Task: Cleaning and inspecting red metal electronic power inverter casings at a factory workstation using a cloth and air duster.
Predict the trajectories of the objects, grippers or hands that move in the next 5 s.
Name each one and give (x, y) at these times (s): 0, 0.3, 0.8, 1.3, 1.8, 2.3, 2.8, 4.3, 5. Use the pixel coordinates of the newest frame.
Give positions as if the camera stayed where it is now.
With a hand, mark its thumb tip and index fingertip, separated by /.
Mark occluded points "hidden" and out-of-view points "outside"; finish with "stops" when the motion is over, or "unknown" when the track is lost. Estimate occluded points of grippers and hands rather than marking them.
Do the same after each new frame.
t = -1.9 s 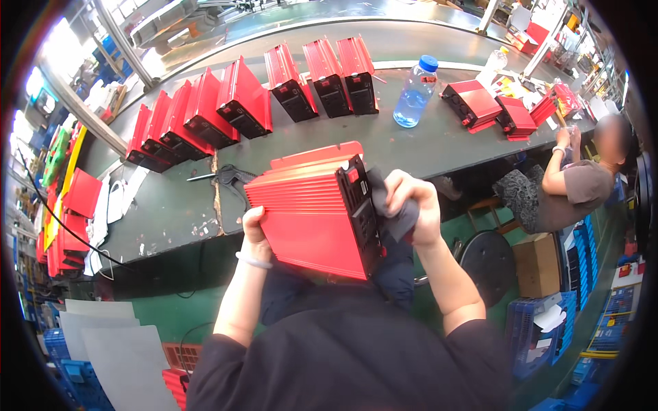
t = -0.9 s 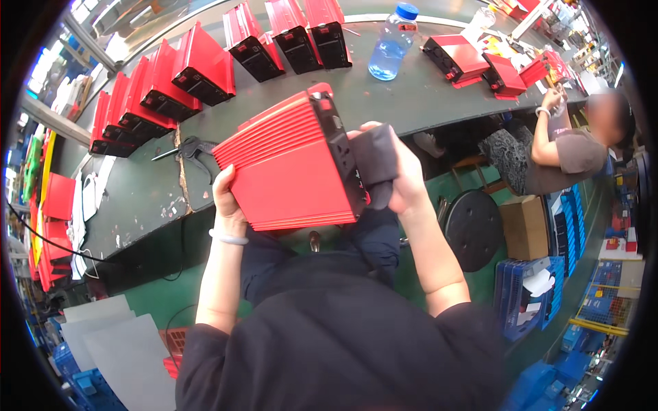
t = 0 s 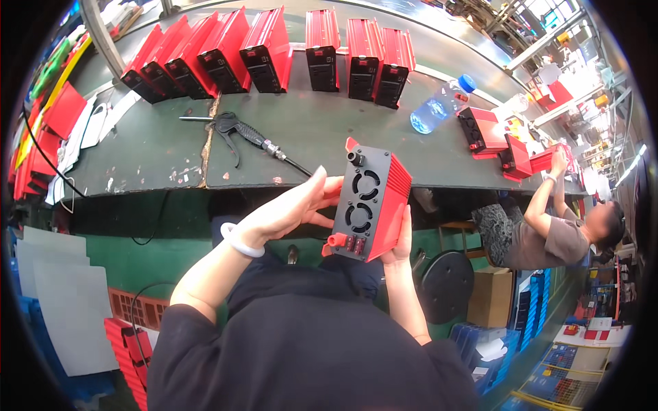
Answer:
red power inverter: (370, 202) (381, 209) (416, 182) (429, 147) (437, 127) stops
red power inverter: (395, 68) (395, 68) (395, 68) (395, 68) (395, 68) (395, 68) (395, 68) (203, 246) (129, 300)
dark gray cleaning cloth: hidden hidden (474, 127) (467, 98) (460, 71) hidden hidden hidden hidden
water bottle with blue cap: (441, 105) (441, 105) (441, 105) (441, 81) (449, 73) (431, 65) stops
black air duster gun: (232, 126) (232, 126) (232, 126) (232, 126) (232, 126) (232, 126) (232, 126) (239, 128) (217, 306)
left hand: (324, 164)/(355, 181) (356, 232)/(352, 200) (391, 185)/(385, 177) (417, 146)/(407, 147) (419, 137)/(405, 132) (329, 211)/(335, 204) (308, 211)/(316, 205) (186, 288)/(168, 249) (127, 323)/(132, 307)
right hand: (409, 208)/(386, 194) (423, 214)/(407, 199) (459, 118)/(474, 113) (429, 70)/(450, 68) (438, 62)/(460, 63) (422, 54)/(445, 56) (448, 50)/(455, 57) (260, 138)/(274, 120) (245, 295)/(239, 286)

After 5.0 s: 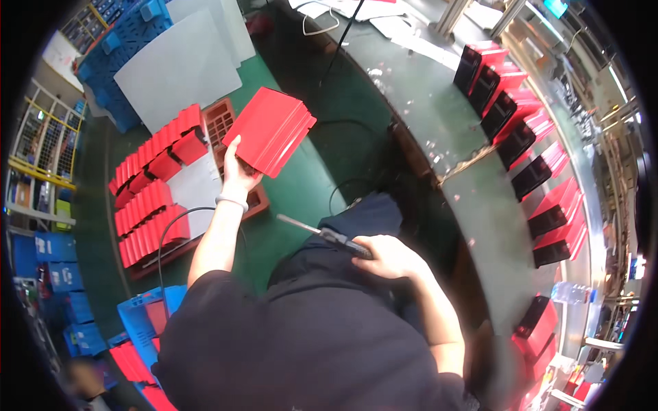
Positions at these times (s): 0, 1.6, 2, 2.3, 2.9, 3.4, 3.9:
red power inverter: (269, 132) (271, 166) (282, 169) (293, 181) (304, 171) (371, 192) (426, 247)
black air duster gun: (341, 241) (328, 236) (353, 222) (364, 224) (442, 230) (516, 230) (516, 230)
left hand: (237, 135)/(254, 134) (250, 162)/(255, 161) (272, 184)/(262, 166) (278, 196)/(275, 171) (280, 180)/(280, 157) (344, 180)/(361, 173) (426, 250)/(442, 228)
right hand: (358, 260)/(359, 249) (344, 246)/(344, 235) (357, 245)/(356, 238) (365, 244)/(362, 237) (431, 259)/(425, 250) (512, 234)/(523, 233) (542, 276)/(549, 267)

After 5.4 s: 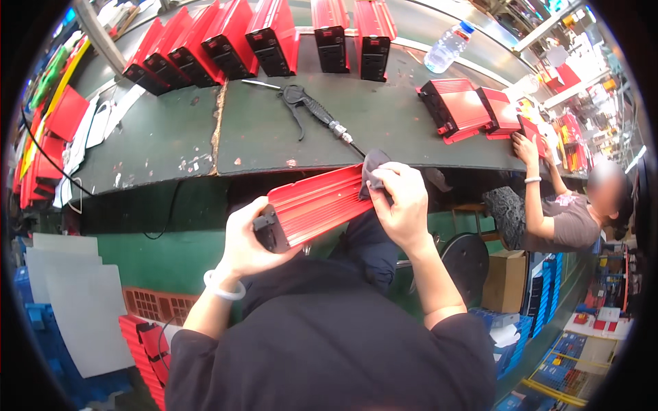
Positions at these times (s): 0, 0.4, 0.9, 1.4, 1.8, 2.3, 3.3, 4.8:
red power inverter: (314, 207) (302, 208) (277, 164) (271, 146) (272, 128) (271, 131) (266, 133) (244, 139)
dark gray cleaning cloth: (374, 171) (313, 197) (416, 141) (356, 128) (273, 259) (366, 111) (337, 112) (347, 145)
left hand: (298, 243)/(289, 201) (309, 241)/(295, 206) (226, 176)/(247, 165) (221, 154)/(249, 141) (217, 141)/(247, 132) (218, 143)/(249, 132) (217, 143)/(252, 134) (204, 167)/(218, 150)
right hand: (374, 192)/(376, 176) (333, 213)/(321, 200) (447, 138)/(445, 126) (357, 154)/(357, 137) (290, 247)/(287, 241) (359, 132)/(360, 120) (348, 114)/(358, 91) (343, 126)/(333, 131)

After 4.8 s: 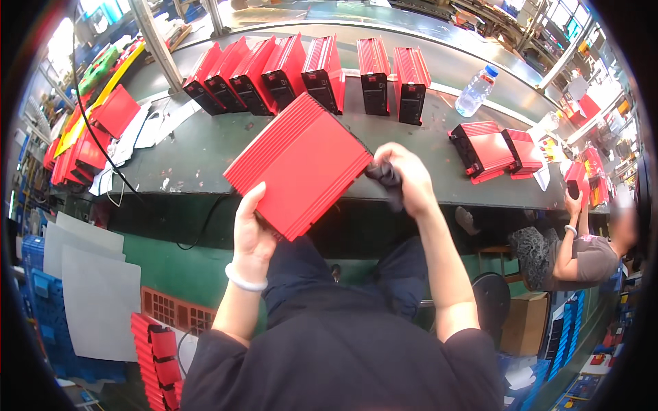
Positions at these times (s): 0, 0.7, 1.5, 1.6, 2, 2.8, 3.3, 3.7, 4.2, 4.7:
red power inverter: (298, 165) (195, 207) (182, 290) (184, 290) (193, 289) (207, 283) (252, 229) (319, 204) (374, 141) (379, 140)
dark gray cleaning cloth: (387, 180) (354, 210) hidden hidden hidden hidden hidden (502, 217) (594, 255) (538, 216)
black air duster gun: hidden (354, 166) (263, 303) (263, 288) (273, 296) (275, 241) (335, 136) stops
left hand: (260, 184)/(273, 172) (168, 237)/(177, 220) (167, 308)/(171, 299) (170, 307)/(171, 298) (186, 300)/(176, 292) (198, 299)/(188, 284) (213, 258)/(225, 244) (276, 206)/(292, 196) (338, 137)/(351, 136) (352, 132)/(368, 134)
right hand: (384, 163)/(375, 167) (346, 191)/(329, 173) (280, 312)/(283, 305) (278, 299)/(281, 292) (287, 296)/(288, 293) (291, 261)/(285, 254) (358, 125)/(368, 128) (513, 201)/(506, 197) (603, 244)/(603, 241) (546, 216)/(547, 211)

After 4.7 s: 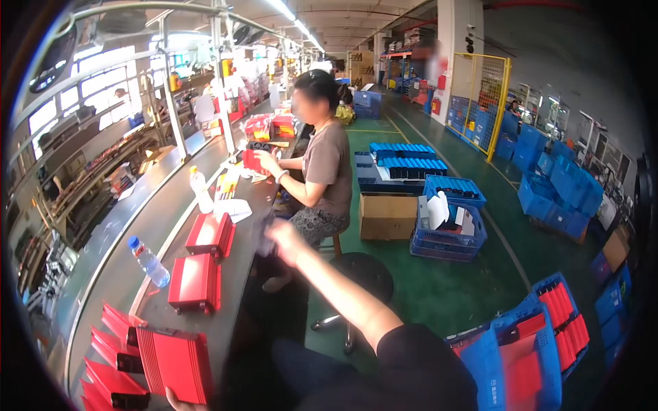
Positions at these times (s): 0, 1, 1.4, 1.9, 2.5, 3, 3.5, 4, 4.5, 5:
red power inverter: (175, 365) (170, 351) (169, 343) (173, 362) (206, 373) (218, 349) (250, 336) (253, 342) (283, 354) (284, 346)
dark gray cleaning cloth: (266, 236) (188, 320) (201, 349) (239, 341) (243, 327) hidden hidden hidden (321, 314) (317, 319)
left hand: (164, 385)/(169, 370) (161, 380)/(165, 361) (160, 371)/(165, 355) (164, 395)/(164, 375) (181, 402)/(183, 381) (171, 371)/(193, 357) (181, 363)/(226, 342) (259, 380)/(226, 357) (291, 373)/(267, 354) (293, 364)/(272, 343)
right hand: (268, 228)/(265, 224) (200, 322)/(186, 311) (213, 354)/(213, 353) (235, 329)/(228, 331) (236, 309)/(224, 311) (242, 327)/(230, 321) (279, 301)/(257, 312) (287, 311)/(264, 320) (315, 308)/(313, 302) (312, 311)/(308, 306)

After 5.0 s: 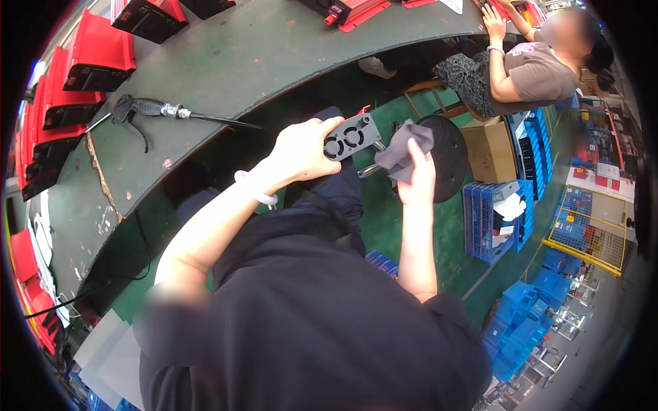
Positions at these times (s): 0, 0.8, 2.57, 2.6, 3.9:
red power inverter: (347, 9) (347, 9) (347, 9) (347, 9) outside
red power inverter: (347, 137) (343, 132) (329, 136) (328, 129) (265, 21)
dark gray cleaning cloth: (403, 150) (379, 183) (401, 162) (400, 152) hidden
left hand: (333, 162)/(338, 119) (327, 161)/(329, 119) (311, 171)/(306, 113) (303, 165)/(294, 104) (231, 23)/(230, 24)
right hand: (411, 141)/(410, 130) (391, 189)/(387, 178) (404, 154)/(398, 152) (405, 144)/(398, 146) outside

